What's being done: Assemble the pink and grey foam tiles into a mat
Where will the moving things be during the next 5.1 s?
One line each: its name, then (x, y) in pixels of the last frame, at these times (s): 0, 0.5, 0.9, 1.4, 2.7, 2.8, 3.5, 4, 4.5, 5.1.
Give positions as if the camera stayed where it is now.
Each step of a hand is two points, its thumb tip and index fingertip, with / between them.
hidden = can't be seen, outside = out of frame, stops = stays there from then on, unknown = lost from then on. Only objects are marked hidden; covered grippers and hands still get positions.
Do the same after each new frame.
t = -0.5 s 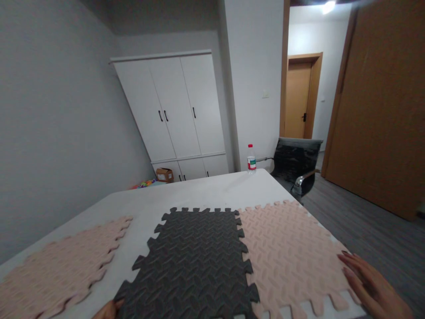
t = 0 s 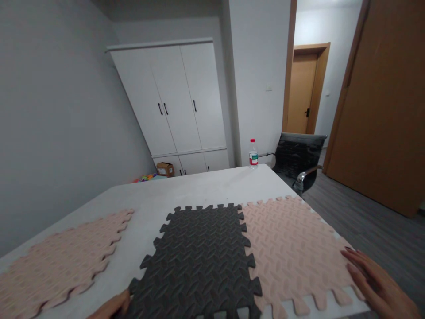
pink foam tile: (65, 259) (65, 259) (65, 259) (65, 259) (65, 259) (65, 259) (167, 194) (223, 159) (259, 185) (258, 184)
right hand: (353, 275)/(345, 257) (353, 275)/(345, 257) (351, 274)/(344, 257) (272, 217)/(267, 203) (223, 226)/(230, 211) (224, 227)/(230, 212) (229, 225)/(229, 217) (273, 175)/(262, 178) unknown

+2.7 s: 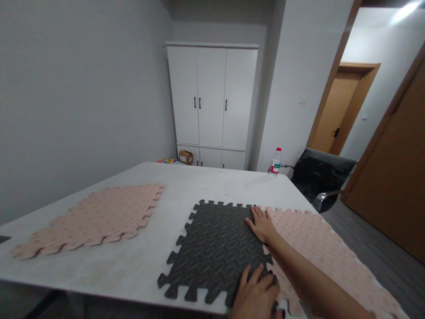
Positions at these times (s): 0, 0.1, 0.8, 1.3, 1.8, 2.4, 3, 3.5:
pink foam tile: (106, 214) (106, 214) (196, 181) (255, 159) (282, 191) stops
left hand: (284, 316)/(286, 289) (248, 288)/(257, 274) unknown
right hand: (247, 219)/(252, 207) (248, 219)/(252, 208) (253, 218)/(252, 212) (303, 185)/(289, 185) unknown

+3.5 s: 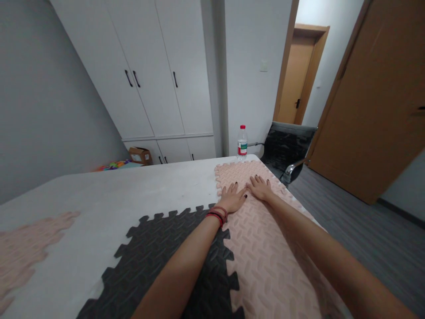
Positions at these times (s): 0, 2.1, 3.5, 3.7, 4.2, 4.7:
pink foam tile: (23, 250) (90, 189) (188, 190) (188, 189) (181, 188) (181, 188)
left hand: (248, 198)/(246, 188) (19, 236)/(25, 243) (147, 216)/(147, 213) (159, 200)/(160, 196) (188, 205)/(187, 194) (190, 208)/(186, 194)
right hand: (248, 182)/(251, 177) (269, 181)/(272, 176) (269, 179)/(272, 175) (268, 180)/(271, 175) (260, 182)/(261, 175) (193, 199)/(200, 188)

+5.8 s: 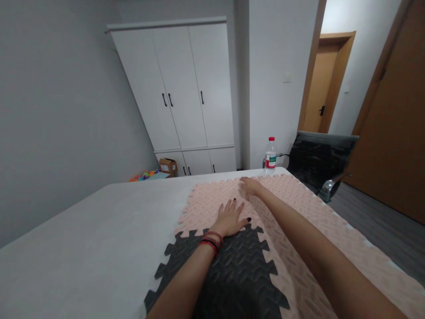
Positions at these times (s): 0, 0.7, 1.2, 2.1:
right hand: (239, 187)/(240, 182) (237, 197)/(239, 190) (250, 227)/(252, 210) (238, 231)/(252, 209)

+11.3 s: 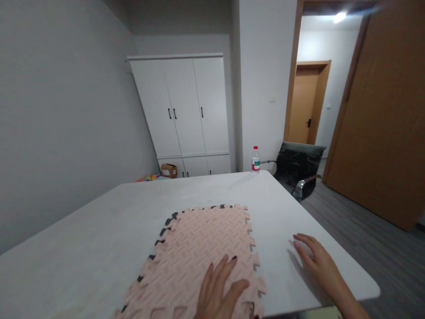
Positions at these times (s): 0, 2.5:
left hand: (241, 301)/(244, 286) (179, 231)/(184, 213)
right hand: (299, 245)/(294, 237) (344, 246)/(346, 237)

